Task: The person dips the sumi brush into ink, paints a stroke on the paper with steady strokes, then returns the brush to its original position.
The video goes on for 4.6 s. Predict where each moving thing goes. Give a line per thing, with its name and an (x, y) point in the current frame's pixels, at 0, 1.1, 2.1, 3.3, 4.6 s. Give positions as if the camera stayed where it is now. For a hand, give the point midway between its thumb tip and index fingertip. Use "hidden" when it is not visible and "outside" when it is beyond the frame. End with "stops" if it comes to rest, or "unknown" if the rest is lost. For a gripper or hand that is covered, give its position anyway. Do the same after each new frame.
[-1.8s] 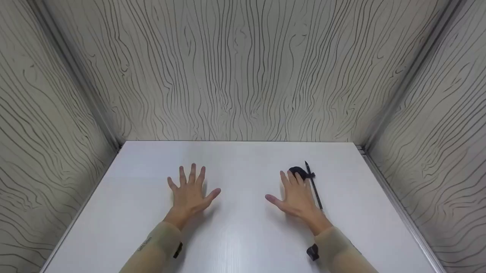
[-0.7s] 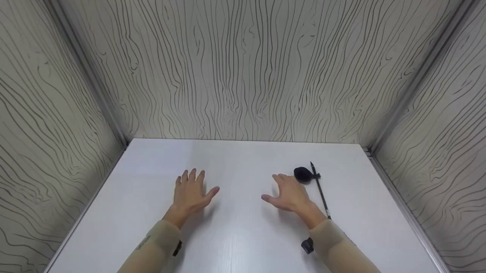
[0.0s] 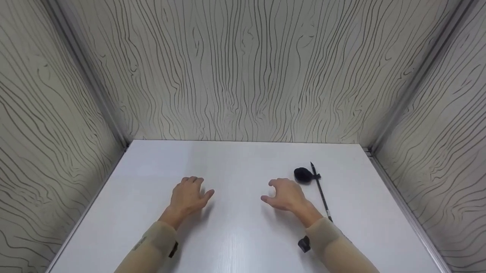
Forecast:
left hand: (214, 191) (199, 192) (185, 185) (170, 181) (172, 188)
right hand: (272, 196) (249, 193) (224, 195) (199, 196) (197, 197)

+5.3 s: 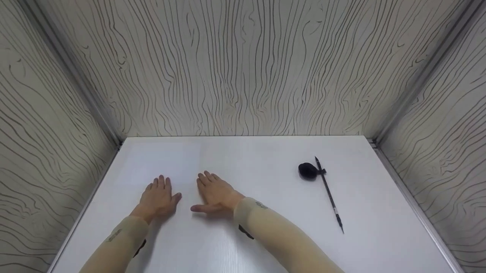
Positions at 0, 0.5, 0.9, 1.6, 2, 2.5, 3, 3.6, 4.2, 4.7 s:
white sheet of paper: (164, 162) (169, 165) (175, 168) (180, 170) (185, 171) (192, 171) (202, 171) (213, 174) (228, 176) hidden
left hand: (180, 193) (189, 195) (196, 198) (202, 200) (199, 201) (198, 201) (204, 202) unknown

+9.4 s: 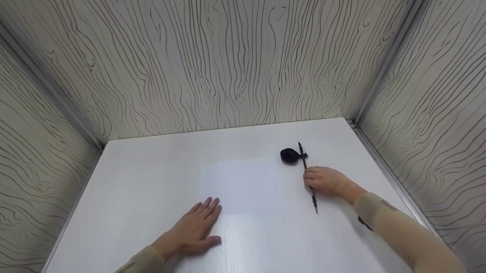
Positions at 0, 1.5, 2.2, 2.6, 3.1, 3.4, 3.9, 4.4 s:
dark sumi brush: (308, 177) (312, 152) (318, 131) (317, 131) (313, 134) (312, 135) (310, 135) (303, 138)
right hand: (315, 188) (310, 156) (323, 135) (323, 134) (319, 137) (317, 140) (315, 138) (306, 143)

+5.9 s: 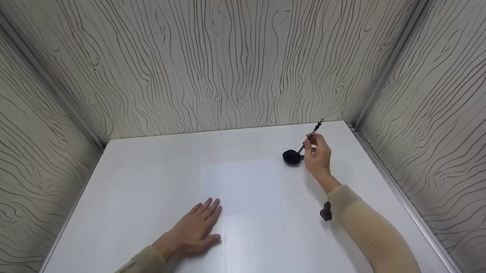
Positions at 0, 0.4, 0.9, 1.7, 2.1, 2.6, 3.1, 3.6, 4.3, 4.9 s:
dark sumi brush: (308, 140) (313, 137) (317, 136) (322, 134) (323, 134) (327, 132) (326, 135) (331, 132) (323, 132) (325, 130)
right hand: (312, 144) (317, 141) (324, 139) (328, 135) (330, 136) (334, 134) (334, 136) (339, 132) (331, 133) (334, 132)

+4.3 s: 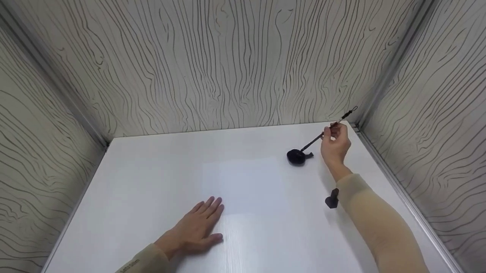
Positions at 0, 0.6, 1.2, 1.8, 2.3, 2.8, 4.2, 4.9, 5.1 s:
dark sumi brush: (326, 131) (328, 129) (333, 135) (340, 136) (342, 132) (313, 134) (269, 146) (255, 149) (252, 151)
right hand: (334, 133) (337, 131) (340, 137) (347, 138) (348, 134) (320, 135) (274, 145) (260, 150) (257, 151)

